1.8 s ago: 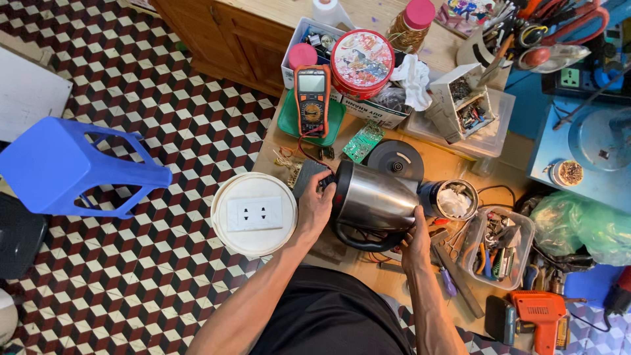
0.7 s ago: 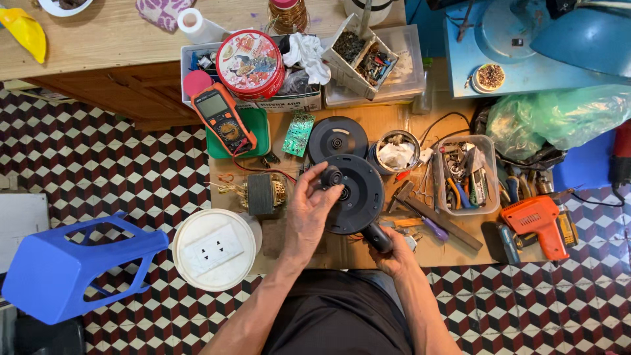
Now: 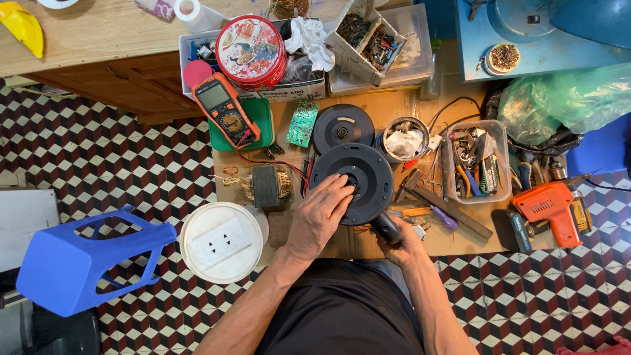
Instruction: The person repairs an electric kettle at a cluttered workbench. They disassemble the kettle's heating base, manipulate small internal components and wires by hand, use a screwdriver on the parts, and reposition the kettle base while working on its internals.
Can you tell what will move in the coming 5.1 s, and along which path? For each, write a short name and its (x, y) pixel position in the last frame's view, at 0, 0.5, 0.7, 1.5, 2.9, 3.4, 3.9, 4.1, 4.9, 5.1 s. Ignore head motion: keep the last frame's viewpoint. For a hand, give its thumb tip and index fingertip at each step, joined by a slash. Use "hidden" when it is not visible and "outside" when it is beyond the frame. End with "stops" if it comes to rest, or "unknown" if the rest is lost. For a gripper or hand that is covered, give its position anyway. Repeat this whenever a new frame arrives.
stainless steel electric kettle: (352, 184) (356, 185) (356, 185) (356, 186) (368, 186) (369, 184) (379, 185) stops
small round black kettle connector: (348, 182) (350, 188) (350, 187) (349, 187) (361, 187) (362, 185) (373, 184) stops
left hand: (350, 201)/(349, 188) (352, 206)/(345, 170) (358, 203)/(349, 171) (357, 200)/(347, 177) (368, 197)/(359, 175) (368, 198)/(364, 173) (380, 203)/(363, 172) (387, 203)/(370, 175) (385, 199)/(374, 174) (385, 198)/(375, 175)
right hand: (382, 207)/(372, 214) (385, 206)/(375, 213) (383, 206)/(372, 213) (385, 210)/(373, 213) (390, 206)/(373, 212) (423, 193)/(424, 182) (405, 183)/(407, 165) (408, 183)/(409, 165) stops

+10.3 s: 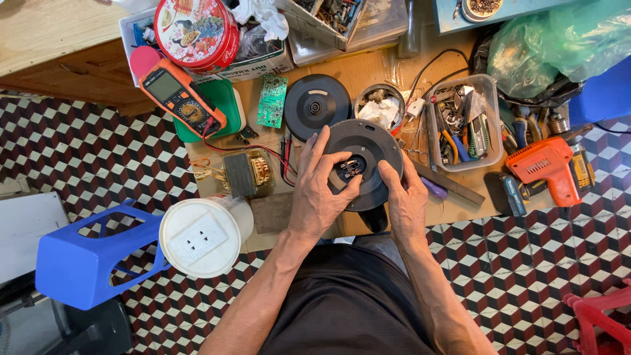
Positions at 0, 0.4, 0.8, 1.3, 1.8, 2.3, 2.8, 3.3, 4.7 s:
stainless steel electric kettle: (359, 166) (359, 167) (359, 167) (359, 168) (336, 173) (299, 184) (310, 203) (345, 198) (345, 198)
small round black kettle connector: (350, 168) (350, 169) (350, 169) (351, 170) (326, 173) (250, 162) (247, 151) (382, 154) (443, 129)
left hand: (360, 181)/(348, 158) (360, 182)/(349, 159) (361, 182)/(350, 159) (360, 181)/(350, 159) (333, 183)/(320, 162) (246, 166)/(245, 158) (257, 162)/(241, 151) (393, 152)/(377, 141) (440, 124)/(436, 113)
right hand: (385, 165)/(389, 145) (385, 165)/(389, 146) (385, 166)/(389, 146) (386, 167)/(390, 147) (363, 167)/(372, 146) (333, 202)/(333, 195) (349, 193)/(360, 174) (404, 172)/(394, 171) (462, 128)/(450, 122)

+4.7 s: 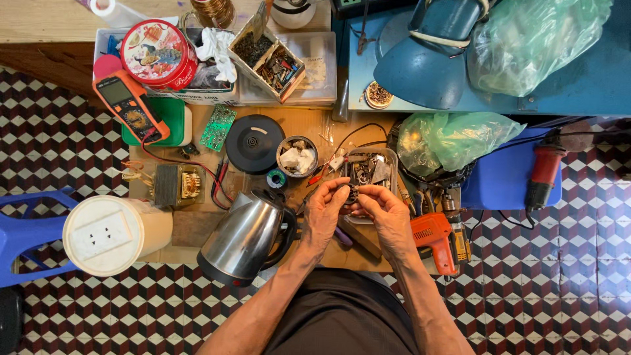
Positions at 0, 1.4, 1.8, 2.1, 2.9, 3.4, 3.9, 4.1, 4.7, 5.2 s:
small round black kettle connector: (350, 194) (360, 184) (360, 188) (359, 188) (357, 191) (356, 187) (355, 182) (354, 183) (359, 186) (313, 180)
left hand: (345, 189)/(348, 180) (356, 181)/(361, 173) (356, 183)/(361, 178) (355, 183)/(360, 178) (353, 186)/(358, 181) (358, 190)/(359, 178) (359, 197)/(358, 188) (359, 199)/(360, 191) (366, 198)/(359, 176) (307, 169)/(317, 166)
right hand: (363, 197)/(358, 190) (373, 179)/(367, 181) (373, 183)/(368, 187) (373, 183)/(366, 186) (372, 186)/(365, 189) (373, 186)/(367, 185) (373, 188)/(370, 184) (373, 187)/(368, 183) (374, 185)/(370, 182) (405, 168)/(392, 178)

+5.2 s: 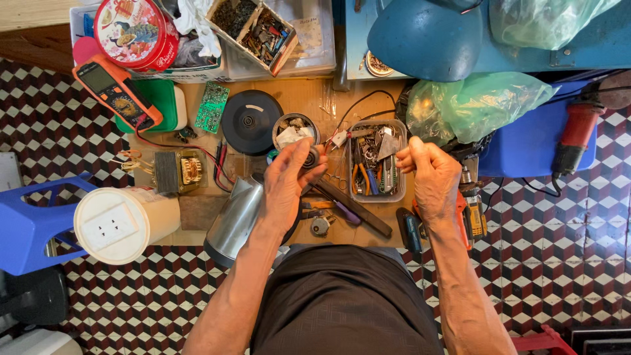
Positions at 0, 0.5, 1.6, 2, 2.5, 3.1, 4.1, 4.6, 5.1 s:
small round black kettle connector: (310, 158) (296, 189) (314, 187) (319, 186) (332, 174) (354, 131) (376, 107) (375, 111) (376, 114)
looped white wire: hidden hidden hidden hidden (415, 136) (490, 147) (478, 125) (473, 128) (472, 132)
left hand: (302, 147)/(314, 142) (293, 187)/(293, 174) (313, 186)/(313, 173) (318, 185)/(318, 174) (330, 173)/(333, 166) (345, 131)/(351, 122) (366, 108)/(371, 99) (362, 108)/(373, 106) (363, 110)/(374, 111)
right hand: (413, 139)/(399, 150) (364, 180)/(369, 176) (389, 132)/(390, 137) (382, 125)/(388, 128) (421, 142)/(421, 135) (461, 143)/(441, 144) (414, 115)/(418, 109) (406, 120)/(410, 114) (407, 123)/(412, 117)

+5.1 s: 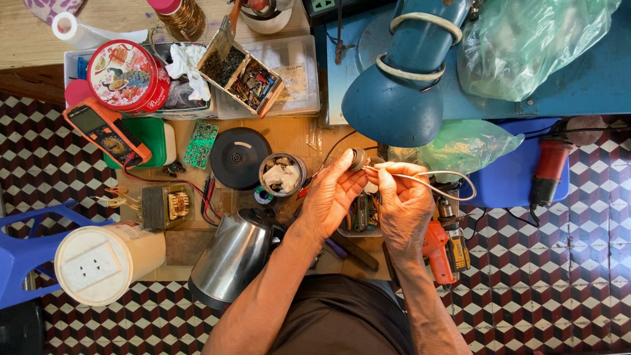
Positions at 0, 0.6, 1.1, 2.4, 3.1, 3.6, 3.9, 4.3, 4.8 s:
looped white wire: (443, 181) (443, 184) (441, 185) (439, 187) (440, 191) (440, 194) (446, 188) stops
left hand: (344, 156)/(355, 155) (344, 157)/(354, 156) (347, 158)/(358, 153) (355, 161)/(363, 147) (356, 163)/(364, 148) (356, 165)/(365, 148) (351, 162)/(363, 151) stops
right hand: (384, 171)/(389, 165) (384, 173)/(388, 167) (384, 174)/(387, 170) (400, 173)/(400, 167) (401, 173)/(398, 173) (402, 173)/(403, 178) (400, 172)/(404, 176) (393, 170)/(398, 174) (393, 172)/(396, 176)

